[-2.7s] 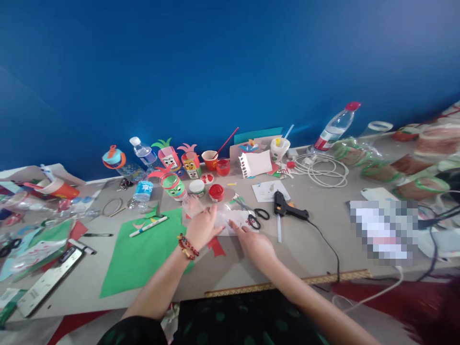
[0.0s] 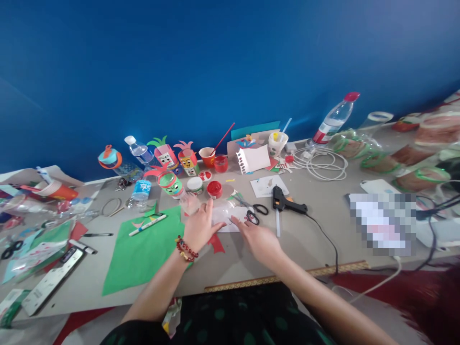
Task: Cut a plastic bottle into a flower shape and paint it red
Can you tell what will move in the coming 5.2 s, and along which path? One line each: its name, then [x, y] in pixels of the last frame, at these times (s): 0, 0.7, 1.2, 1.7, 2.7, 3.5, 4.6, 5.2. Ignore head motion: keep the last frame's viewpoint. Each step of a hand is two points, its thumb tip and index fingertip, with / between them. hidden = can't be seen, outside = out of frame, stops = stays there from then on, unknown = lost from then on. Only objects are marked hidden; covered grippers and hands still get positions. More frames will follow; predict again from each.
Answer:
clear plastic bottle: [221, 211] [220, 211] [220, 211] [221, 211] [222, 211] [224, 217] [226, 223] [212, 215]
slim craft knife: hidden hidden hidden hidden hidden [245, 203] [232, 202] [237, 177]
left hand: [223, 221]/[214, 202] [221, 220]/[218, 202] [222, 218]/[215, 201] [226, 220]/[216, 205] [226, 219]/[217, 200] [232, 229]/[228, 203] [226, 237]/[221, 215] [222, 224]/[206, 204]
right hand: [245, 232]/[233, 217] [250, 231]/[234, 213] [247, 230]/[233, 212] [246, 227]/[234, 213] [247, 232]/[235, 215] [240, 209]/[243, 204] [241, 206]/[234, 214] [245, 184]/[238, 177]

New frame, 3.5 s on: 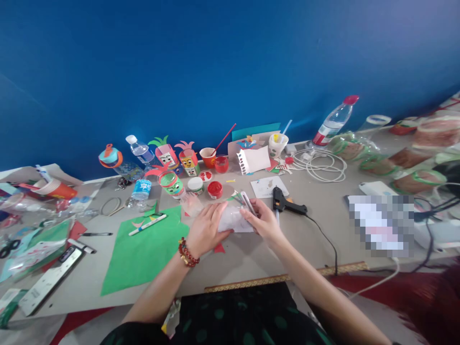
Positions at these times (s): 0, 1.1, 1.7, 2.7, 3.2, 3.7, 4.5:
clear plastic bottle: [225, 217] [227, 223] [213, 215] [216, 216] [210, 214] [210, 213] [225, 222]
black-handled scissors: [255, 210] [255, 210] [255, 210] [251, 214] [258, 210] [257, 231] [246, 232]
slim craft knife: [247, 202] [234, 201] [238, 177] [239, 184] stops
left hand: [233, 229]/[229, 203] [227, 237]/[222, 215] [223, 224]/[207, 203] [224, 226]/[209, 205] [213, 219]/[211, 206] [217, 225]/[209, 204] [232, 237]/[221, 209]
right hand: [241, 209]/[243, 204] [243, 206]/[235, 214] [245, 184]/[239, 177] [255, 215]/[260, 213] [260, 207]/[263, 208] [258, 236]/[266, 237] [244, 237]/[258, 234]

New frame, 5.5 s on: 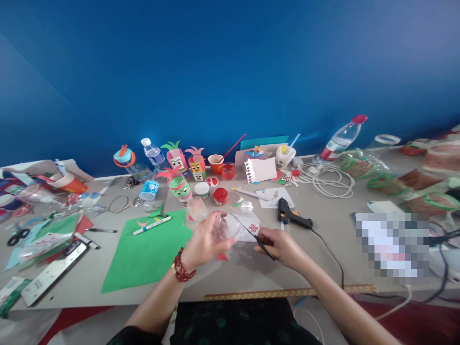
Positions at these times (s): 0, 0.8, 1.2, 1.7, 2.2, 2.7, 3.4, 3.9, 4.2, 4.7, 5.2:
clear plastic bottle: [229, 225] [224, 227] [223, 229] [222, 232] [229, 236] [224, 238] [218, 242] [225, 244] [220, 244] [214, 246] [210, 245]
black-handled scissors: [257, 240] [254, 242] [254, 242] [254, 241] [253, 246] [257, 245] [257, 246] [256, 247] [257, 246] [263, 238] [247, 224]
left hand: [234, 241]/[227, 216] [230, 244]/[228, 220] [230, 247]/[230, 224] [227, 247]/[230, 228] [231, 253]/[234, 235] [217, 244]/[232, 236] [212, 244]/[234, 240] [217, 246]/[241, 247] [217, 237]/[241, 245] [210, 238]/[234, 249] [204, 244]/[226, 241]
right hand: [252, 247]/[268, 247] [249, 248]/[264, 246] [251, 251]/[265, 248] [250, 249]/[266, 247] [248, 255]/[262, 248] [251, 252]/[268, 251] [249, 252]/[269, 250] [247, 258]/[266, 250] [249, 252]/[267, 248] [254, 241]/[269, 244] [251, 232]/[247, 221]

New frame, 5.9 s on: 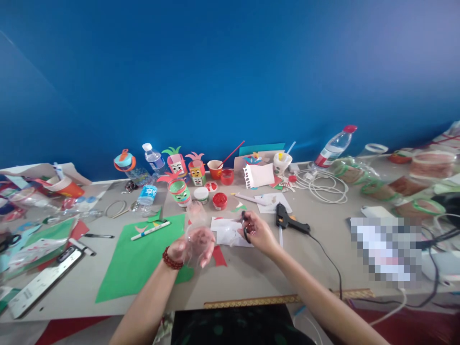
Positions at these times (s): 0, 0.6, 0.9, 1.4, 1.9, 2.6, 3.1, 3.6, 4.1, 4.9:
clear plastic bottle: [199, 245] [200, 245] [199, 244] [202, 245] [185, 242] [78, 240] [179, 233] [212, 230] [214, 235] [220, 237]
black-handled scissors: [245, 227] [237, 228] [286, 202] [248, 228] [235, 228] [165, 287] [222, 244] [246, 245] [255, 240] [257, 239]
left hand: [184, 246]/[212, 241] [187, 244]/[213, 240] [186, 244]/[213, 240] [188, 246]/[214, 242] [166, 246]/[200, 235] [3, 276]/[115, 213] [181, 255]/[192, 215] [225, 247]/[220, 214] [223, 251]/[224, 218] [218, 247]/[226, 220]
right hand: [240, 231]/[240, 220] [242, 237]/[236, 228] [276, 200]/[282, 196] [241, 237]/[244, 228] [237, 235]/[237, 229] [161, 318]/[171, 291] [205, 252]/[212, 244] [236, 252]/[238, 251] [243, 243]/[248, 243] [247, 244]/[252, 242]

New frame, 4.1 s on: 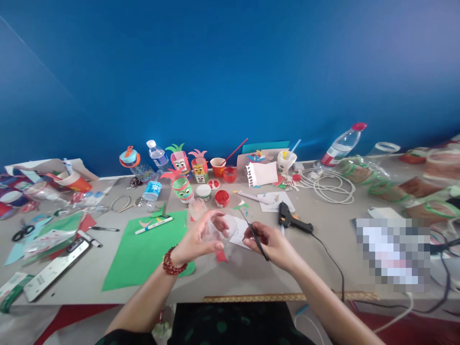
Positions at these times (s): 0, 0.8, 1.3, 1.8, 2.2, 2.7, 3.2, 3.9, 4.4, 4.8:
clear plastic bottle: [215, 231] [221, 233] [218, 235] [219, 238] [218, 237] [219, 239] [204, 225] [208, 227] [216, 234] [216, 236]
black-handled scissors: [256, 238] [257, 236] [256, 237] [255, 239] [254, 237] [259, 231] [254, 254] [254, 242] [250, 238] [251, 237]
left hand: [223, 246]/[225, 215] [218, 243]/[227, 217] [223, 249]/[226, 218] [230, 257]/[226, 222] [228, 253]/[225, 222] [226, 255]/[225, 224] [206, 229]/[208, 211] [216, 235]/[210, 207] [225, 242]/[211, 221] [229, 246]/[214, 223]
right hand: [243, 240]/[248, 240] [248, 241]/[253, 240] [249, 244]/[262, 246] [247, 245]/[265, 248] [248, 244]/[266, 248] [248, 233]/[273, 242] [250, 277]/[262, 264] [245, 248]/[254, 249] [242, 242]/[258, 245] [243, 241]/[260, 246]

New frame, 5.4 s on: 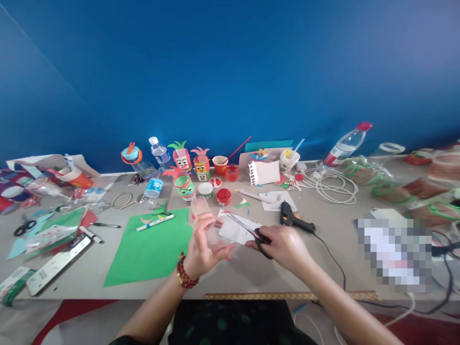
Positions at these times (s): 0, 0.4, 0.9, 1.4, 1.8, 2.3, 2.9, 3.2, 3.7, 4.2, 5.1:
clear plastic bottle: [218, 236] [223, 236] [230, 236] [228, 234] [222, 235] [222, 235] [229, 230] [229, 230] [226, 229] [238, 251] [238, 260]
black-handled scissors: [255, 236] [256, 237] [266, 240] [275, 238] [268, 236] [260, 237] [252, 225] [250, 227] [252, 234] [259, 238] [260, 240]
left hand: [232, 247]/[215, 221] [235, 254]/[222, 222] [241, 255]/[229, 222] [234, 247]/[231, 220] [218, 240]/[231, 221] [224, 247]/[225, 224] [236, 246]/[218, 204] [233, 240]/[219, 205] [234, 240]/[223, 216] [244, 269]/[233, 235] [243, 282]/[232, 241]
right hand: [248, 239]/[266, 246] [249, 243]/[266, 245] [258, 244]/[275, 251] [267, 242]/[282, 250] [258, 241]/[270, 245] [254, 244]/[265, 245] [241, 238]/[242, 216] [240, 240]/[238, 225] [243, 242]/[241, 232] [251, 247]/[251, 240] [255, 247]/[260, 247]

